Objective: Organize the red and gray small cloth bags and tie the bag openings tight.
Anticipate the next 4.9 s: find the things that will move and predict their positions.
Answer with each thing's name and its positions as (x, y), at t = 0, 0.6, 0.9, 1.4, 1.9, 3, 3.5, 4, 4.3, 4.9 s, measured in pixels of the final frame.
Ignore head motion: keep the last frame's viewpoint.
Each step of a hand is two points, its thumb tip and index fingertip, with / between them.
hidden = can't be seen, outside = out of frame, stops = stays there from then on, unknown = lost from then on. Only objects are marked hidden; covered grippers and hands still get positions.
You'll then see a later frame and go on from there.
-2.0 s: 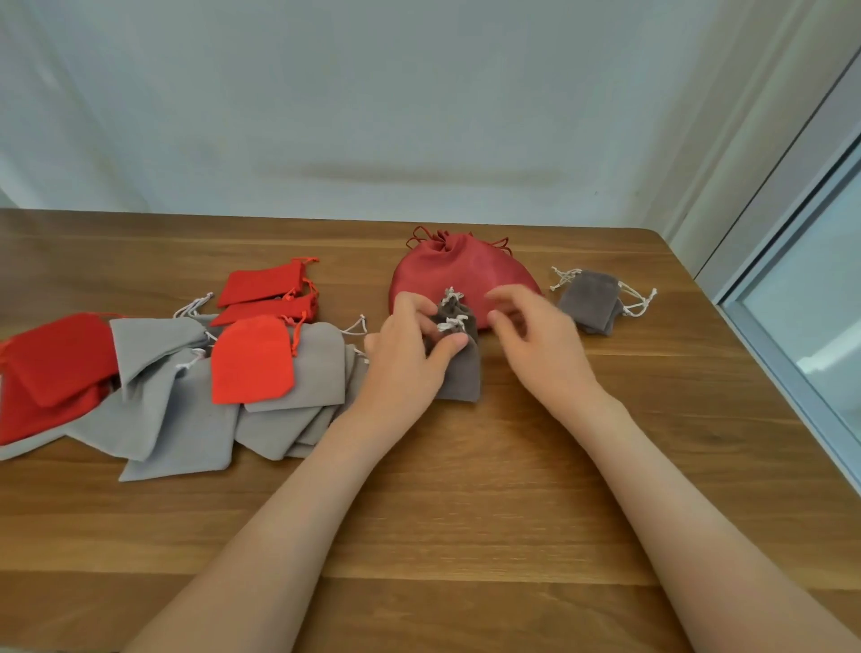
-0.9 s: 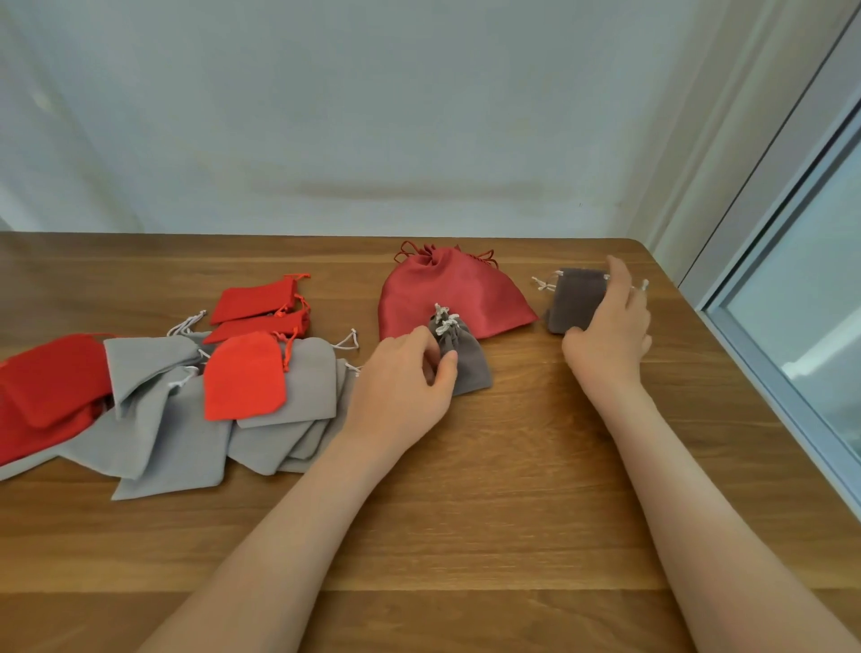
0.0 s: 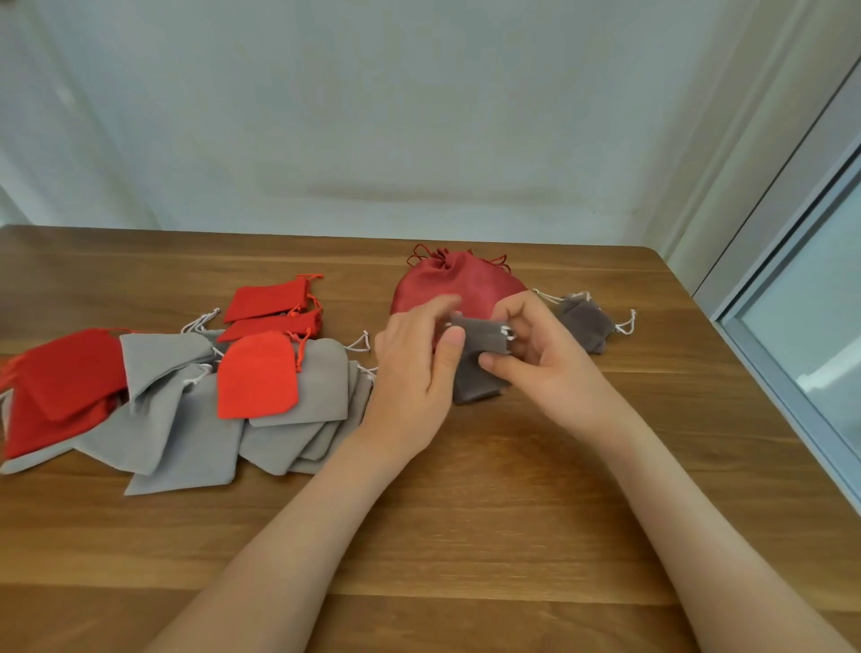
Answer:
small dark gray drawstring pouch: (480, 347) (481, 375) (480, 379) (474, 388) (481, 402) (471, 435) (478, 403) (488, 413) (491, 417) (479, 413)
left hand: (454, 321)/(464, 298) (422, 305)/(404, 365) (453, 306)/(432, 373) (470, 326)/(472, 361) (465, 332)/(465, 339) (471, 348)/(454, 360) (480, 343)/(460, 367) (496, 366)/(502, 377) (496, 361)/(483, 403) (486, 362)/(479, 365)
right hand: (479, 357)/(487, 330) (527, 319)/(524, 309) (517, 315)/(517, 252) (468, 359)/(458, 340) (470, 353)/(471, 357) (461, 399)/(470, 405) (475, 350)/(467, 346) (487, 349)/(484, 349) (478, 352)/(479, 316) (490, 347)/(482, 349)

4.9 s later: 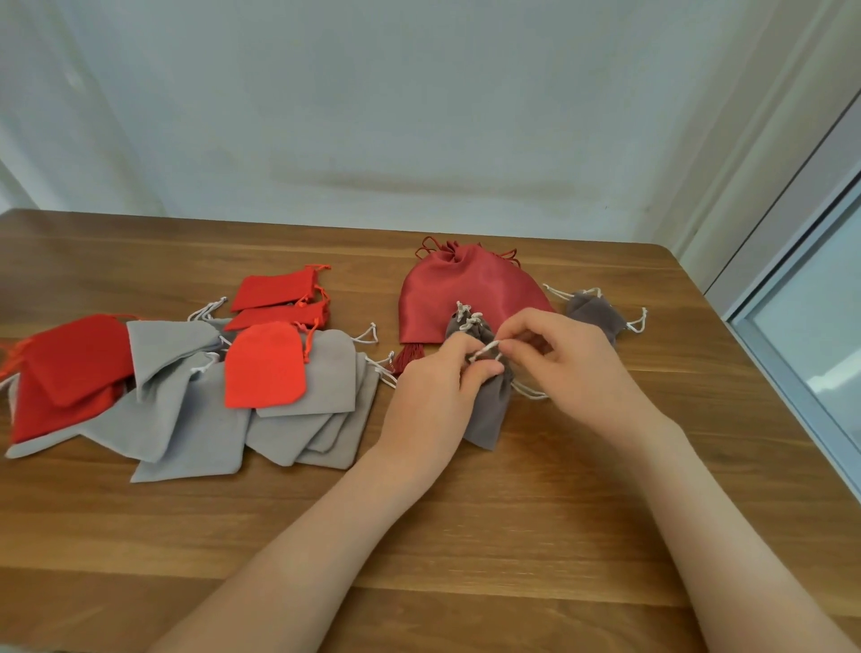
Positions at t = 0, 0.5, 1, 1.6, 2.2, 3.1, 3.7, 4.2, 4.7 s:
small dark gray drawstring pouch: (488, 408) (498, 411) (506, 390) (476, 382) (476, 397) (500, 394) (501, 394) (492, 396) (492, 403)
left hand: (497, 356)/(489, 360) (480, 352)/(486, 378) (491, 350)/(509, 353) (470, 318)/(493, 321) (477, 331)/(499, 322) (469, 331)/(462, 325) (488, 335)/(498, 333) (478, 329)/(490, 332) (481, 335)/(489, 346)
right hand: (501, 342)/(492, 344) (495, 344)/(485, 336) (493, 331)/(493, 335) (472, 341)/(467, 336) (497, 352)/(500, 377) (487, 342)/(476, 334) (492, 333)/(495, 330) (493, 330)/(486, 315) (488, 342)/(485, 342)

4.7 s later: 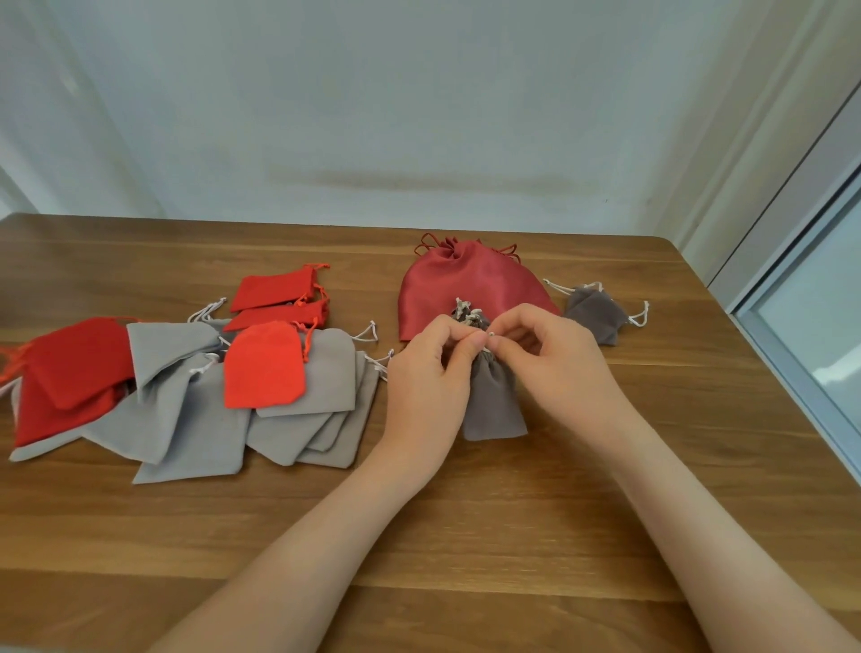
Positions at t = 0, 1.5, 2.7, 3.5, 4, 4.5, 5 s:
small dark gray drawstring pouch: (492, 400) (505, 406) (510, 417) (490, 405) (503, 398) (490, 399) (476, 386)
left hand: (480, 331)/(488, 343) (496, 334)/(512, 330) (486, 359)/(474, 369) (461, 358)/(460, 365) (481, 333)/(479, 342) (479, 330)/(478, 344) (477, 320)/(446, 311)
right hand: (488, 338)/(484, 339) (493, 354)/(483, 361) (495, 350)/(494, 362) (485, 336)/(480, 355) (500, 337)/(486, 343) (498, 340)/(489, 341) (499, 335)/(492, 334)

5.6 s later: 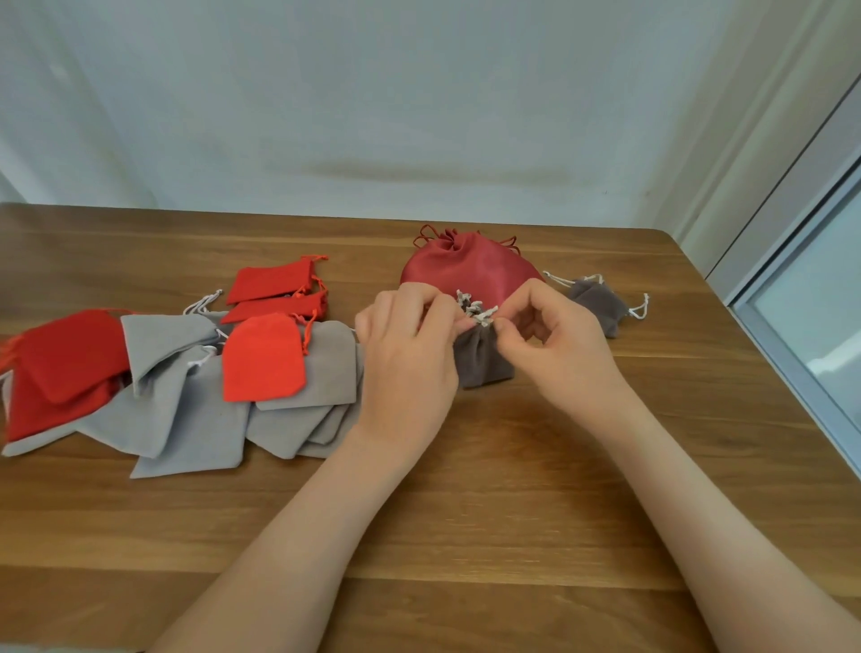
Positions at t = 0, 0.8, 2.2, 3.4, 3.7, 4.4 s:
small dark gray drawstring pouch: (480, 357) (493, 379) (504, 380) stops
small dark gray drawstring pouch: (599, 304) (599, 304) (593, 291) (518, 362) (515, 310) (518, 363)
left hand: (450, 308)/(449, 323) (474, 323)/(458, 329) (488, 354)/(499, 353) (469, 312)/(466, 348) (438, 296)/(447, 339) (479, 308)/(490, 356)
right hand: (496, 326)/(497, 329) (484, 353)/(488, 321) (606, 294)/(618, 281) (532, 321)/(502, 295) (542, 302)/(538, 292) (509, 304)/(487, 296)

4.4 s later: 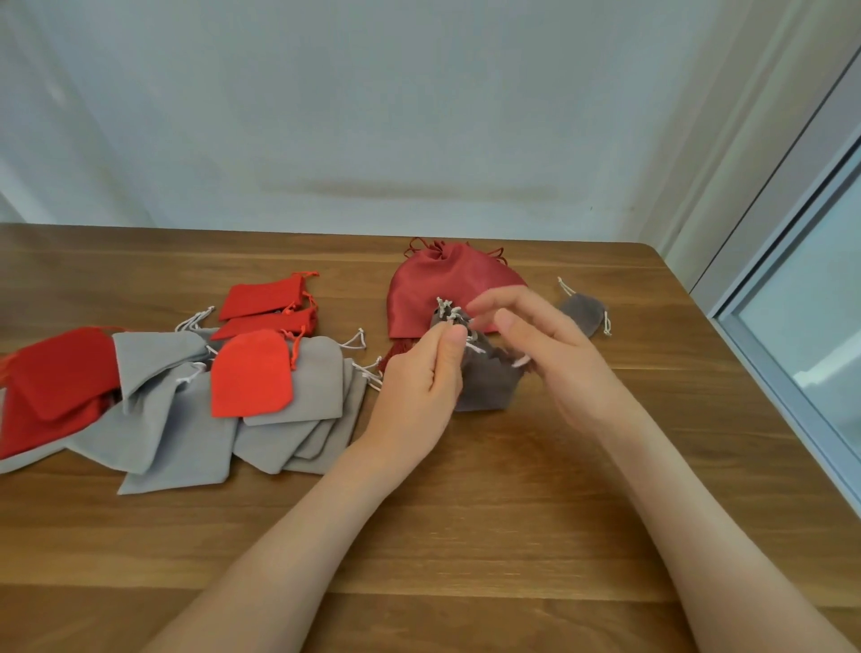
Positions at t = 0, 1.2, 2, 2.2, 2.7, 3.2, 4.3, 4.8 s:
small dark gray drawstring pouch: (490, 378) (480, 391) (475, 398) (471, 398) (485, 405) (469, 363) (478, 382) (476, 370)
left hand: (459, 324)/(470, 371) (454, 332)/(461, 348) (460, 327)/(469, 349) (460, 330)/(469, 358) (490, 343)/(501, 376) (460, 329)/(473, 327) (459, 334)/(447, 325) (458, 332)/(467, 326)
right hand: (488, 320)/(467, 312) (470, 337)/(457, 320) (465, 337)/(460, 330) (470, 334)/(451, 320) (481, 334)/(477, 330) (461, 337)/(459, 310) (489, 329)/(476, 343) (476, 334)/(465, 329)

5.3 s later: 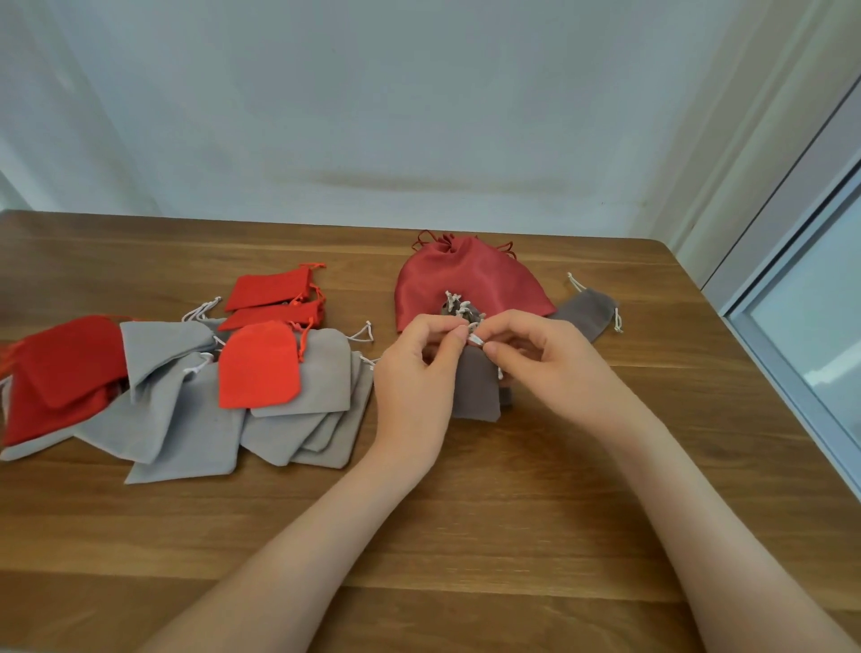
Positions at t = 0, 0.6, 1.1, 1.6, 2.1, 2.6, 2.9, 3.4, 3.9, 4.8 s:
small dark gray drawstring pouch: (475, 384) (485, 387) (486, 392) (499, 395) (502, 398) (484, 392) (477, 389) (491, 407) (500, 418) (490, 393)
left hand: (461, 325)/(470, 319) (480, 329)/(488, 323) (482, 330)/(491, 337) (474, 337)/(479, 344) (482, 341)/(495, 347) (472, 331)/(481, 330) (475, 324)/(494, 324) (487, 357)/(489, 356) (459, 406)/(472, 375) (479, 337)/(481, 331)
right hand: (483, 346)/(462, 337) (486, 343)/(469, 334) (485, 343)/(467, 324) (487, 345)/(480, 340) (496, 337)/(486, 317) (478, 348)/(466, 357) (480, 338)/(467, 349) (486, 350)/(481, 368) (487, 352)/(487, 373) (490, 334)/(480, 342)

